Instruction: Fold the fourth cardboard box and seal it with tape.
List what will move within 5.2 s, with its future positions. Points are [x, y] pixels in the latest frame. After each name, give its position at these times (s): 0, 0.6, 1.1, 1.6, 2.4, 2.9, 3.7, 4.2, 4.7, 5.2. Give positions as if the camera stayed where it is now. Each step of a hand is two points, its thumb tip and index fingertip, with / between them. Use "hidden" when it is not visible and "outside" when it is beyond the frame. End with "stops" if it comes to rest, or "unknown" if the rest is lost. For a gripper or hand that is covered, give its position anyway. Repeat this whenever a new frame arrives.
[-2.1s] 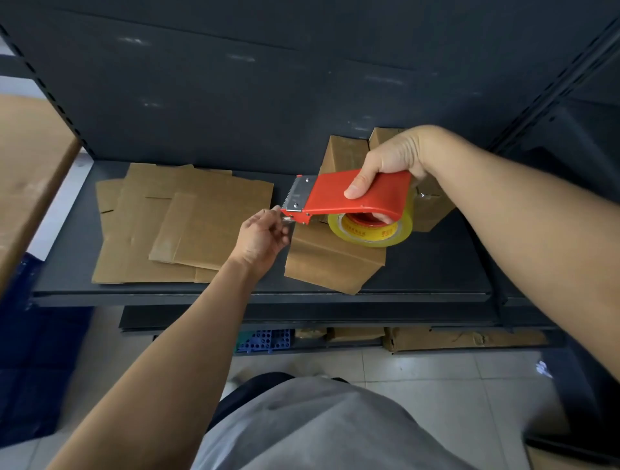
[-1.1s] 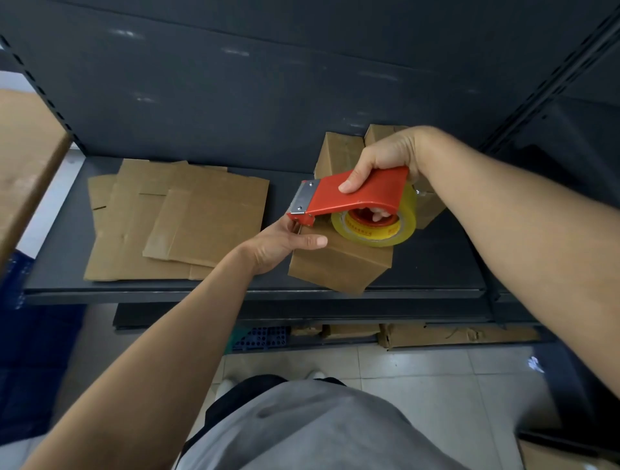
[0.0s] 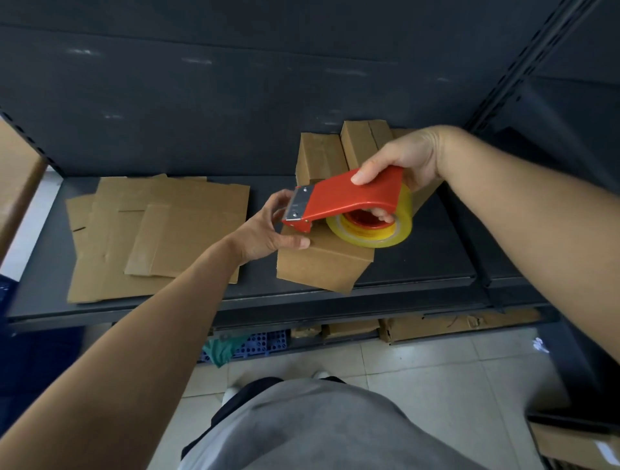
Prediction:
red tape dispenser with yellow roll: [355, 203] [425, 226] [416, 226] [452, 241] [420, 265] [399, 269] [407, 239] [420, 232] stops
small brown cardboard box: [324, 252] [331, 243] [329, 246] [337, 246] [344, 248] [342, 245] [348, 242] [338, 239] [326, 235] [322, 243]
left hand: [313, 246]/[303, 197] [312, 248]/[304, 199] [342, 205]/[340, 179] [345, 208]/[333, 189] [353, 214]/[333, 192] [352, 212]/[334, 191] [349, 208]/[334, 190] [318, 199]/[284, 171] [301, 194]/[275, 201] [297, 193]/[280, 204]
right hand: [360, 194]/[362, 215] [434, 228]/[426, 238] [417, 222]/[415, 234] [475, 247]/[448, 255] [403, 272]/[415, 269] [385, 263]/[394, 252] [407, 258]/[420, 249] [348, 219]/[351, 228] [348, 222]/[348, 233] [347, 219]/[353, 229]

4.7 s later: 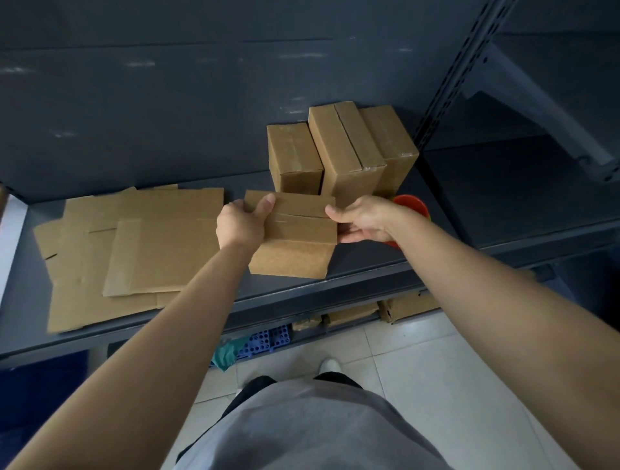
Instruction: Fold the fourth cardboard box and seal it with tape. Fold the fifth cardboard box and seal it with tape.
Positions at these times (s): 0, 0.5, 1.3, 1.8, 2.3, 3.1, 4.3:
small brown cardboard box: [292, 233] [291, 237] [248, 232] [243, 184] [247, 165] [247, 152] [247, 152]
brown cardboard box with pale tape patch: [165, 241] [165, 241] [165, 241] [165, 241] [165, 241] [167, 231] [231, 221]
left hand: [271, 191]/[247, 201] [267, 190]/[253, 203] [240, 199]/[196, 204] [257, 202]/[233, 184] [258, 179]/[236, 170] [170, 225]/[158, 212] [181, 172]/[125, 174]
right hand: [323, 213]/[325, 224] [321, 210]/[331, 219] [286, 230]/[290, 232] [266, 203]/[257, 204] [265, 176]/[267, 187] [222, 224]/[233, 229] [265, 199]/[252, 191]

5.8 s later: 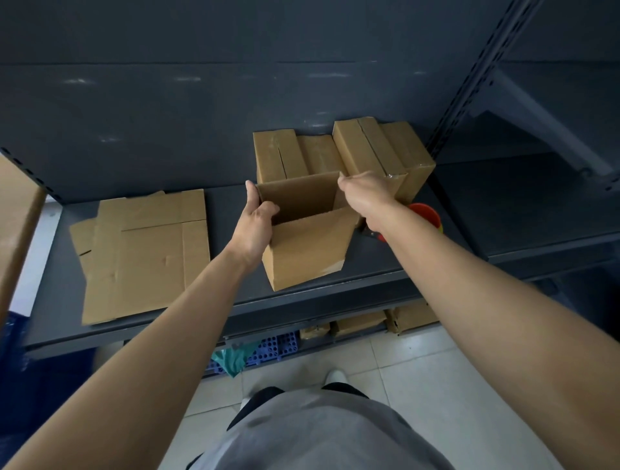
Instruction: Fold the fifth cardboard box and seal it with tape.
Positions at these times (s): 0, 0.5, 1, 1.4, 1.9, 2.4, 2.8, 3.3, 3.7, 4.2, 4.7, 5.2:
brown cardboard box with pale tape patch: [306, 231] [316, 224] stops
left hand: [275, 203]/[251, 181] [286, 206]/[263, 175] [279, 199]/[260, 173] [279, 197]/[261, 170] [282, 194]/[272, 178] [282, 192]/[272, 178] [284, 192]/[279, 182] [280, 196]/[280, 179] [297, 194]/[275, 191] [315, 224]/[314, 209] [309, 211]/[306, 213] [304, 206]/[280, 181]
right hand: [344, 174]/[344, 181] [356, 169]/[363, 179] [352, 184]/[346, 196] [353, 184]/[344, 191] [355, 190]/[349, 194] [343, 197]/[348, 190] [339, 199]/[356, 186] [345, 199]/[355, 188] [348, 198]/[355, 188] [347, 200]/[355, 188] [349, 202]/[350, 190] [342, 159]/[348, 190]

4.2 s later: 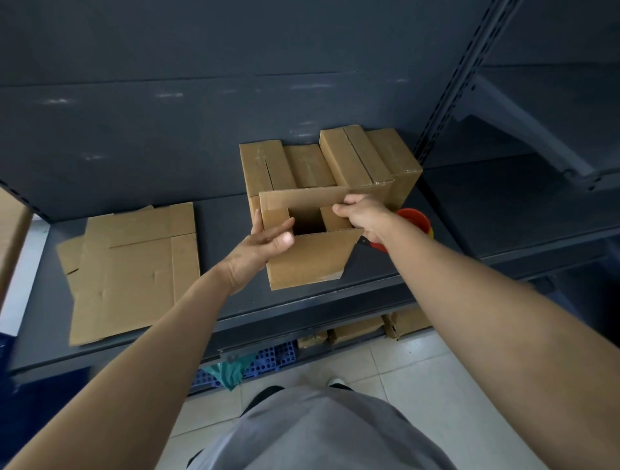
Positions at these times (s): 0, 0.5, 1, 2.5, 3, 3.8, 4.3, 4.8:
red tape dispenser with yellow roll: [407, 225] [407, 225] [407, 225] [407, 225] [398, 233] [423, 243] [411, 202] [365, 194]
brown cardboard box with pale tape patch: [307, 237] [306, 235] [306, 237] [308, 243] [317, 242] [320, 243] [314, 244] [305, 244]
left hand: [299, 235]/[301, 219] [294, 223]/[293, 224] [290, 216]/[267, 193] [296, 211]/[292, 200] [320, 212]/[316, 205] [325, 211]/[318, 202] [312, 219]/[317, 205] [293, 200]/[302, 194]
right hand: [334, 208]/[343, 196] [337, 210]/[337, 198] [326, 168]/[336, 198] [323, 200]/[323, 208] [392, 226]/[409, 221] [415, 266]/[408, 250] [418, 216]/[384, 218] [383, 199]/[363, 210]

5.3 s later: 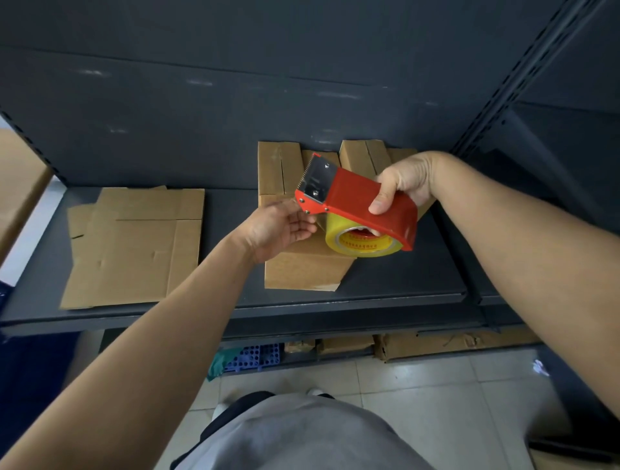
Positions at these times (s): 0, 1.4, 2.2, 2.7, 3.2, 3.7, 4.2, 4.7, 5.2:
red tape dispenser with yellow roll: [358, 208] [351, 209] [314, 204] [308, 202] [311, 204] [314, 204] [336, 203] [406, 229] [408, 232]
brown cardboard box with pale tape patch: [305, 252] [305, 252] [305, 252] [305, 252] [305, 252] [307, 252] [312, 251] [318, 244] [324, 250]
left hand: [307, 202]/[317, 210] [284, 204]/[279, 200] [256, 228]/[250, 216] [261, 225]/[235, 198] [271, 229]/[250, 211] [299, 245]/[294, 217] [300, 241]/[297, 218] [306, 240]/[301, 201] [335, 235]/[324, 201]
right hand: [382, 220]/[362, 227] [366, 213]/[359, 225] [324, 204]/[327, 212] [313, 202]/[314, 208] [314, 202]/[314, 208] [325, 201]/[318, 212] [347, 197]/[342, 217] [404, 229]/[407, 238] [400, 224]/[407, 240]

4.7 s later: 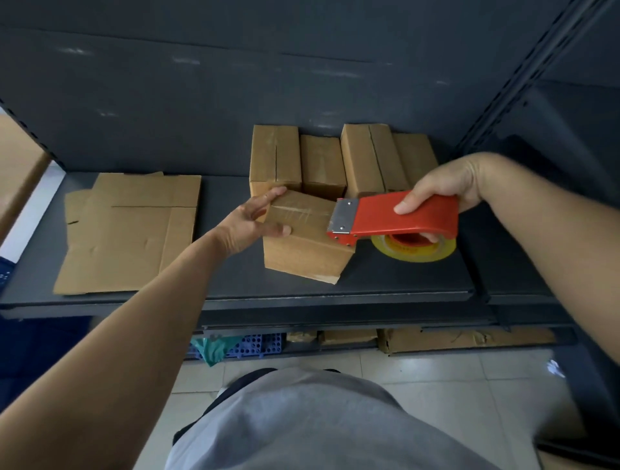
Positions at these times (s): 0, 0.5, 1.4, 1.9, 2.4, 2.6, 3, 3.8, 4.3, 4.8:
red tape dispenser with yellow roll: [399, 222] [400, 225] [454, 264] [415, 258] [399, 264] [408, 256] [413, 248] [425, 248] stops
brown cardboard box with pale tape patch: [307, 235] [315, 242] [320, 237] [320, 236] [320, 234] [320, 234] [321, 232] [318, 235] stops
left hand: [293, 231]/[292, 189] [326, 227]/[317, 190] [327, 217]/[326, 193] [323, 216]/[326, 192] [325, 215]/[328, 191] [325, 215]/[328, 190] [324, 215]/[327, 191] [314, 212]/[313, 189] [300, 205]/[283, 200] [298, 205]/[286, 210]
right hand: [398, 222]/[404, 232] [395, 217]/[403, 234] [454, 267]/[453, 274] [398, 263]/[413, 263] [382, 266]/[399, 253] [402, 272]/[417, 256] [409, 265]/[426, 257] [352, 210]/[351, 225] [359, 209]/[355, 225] [358, 244]/[351, 239]

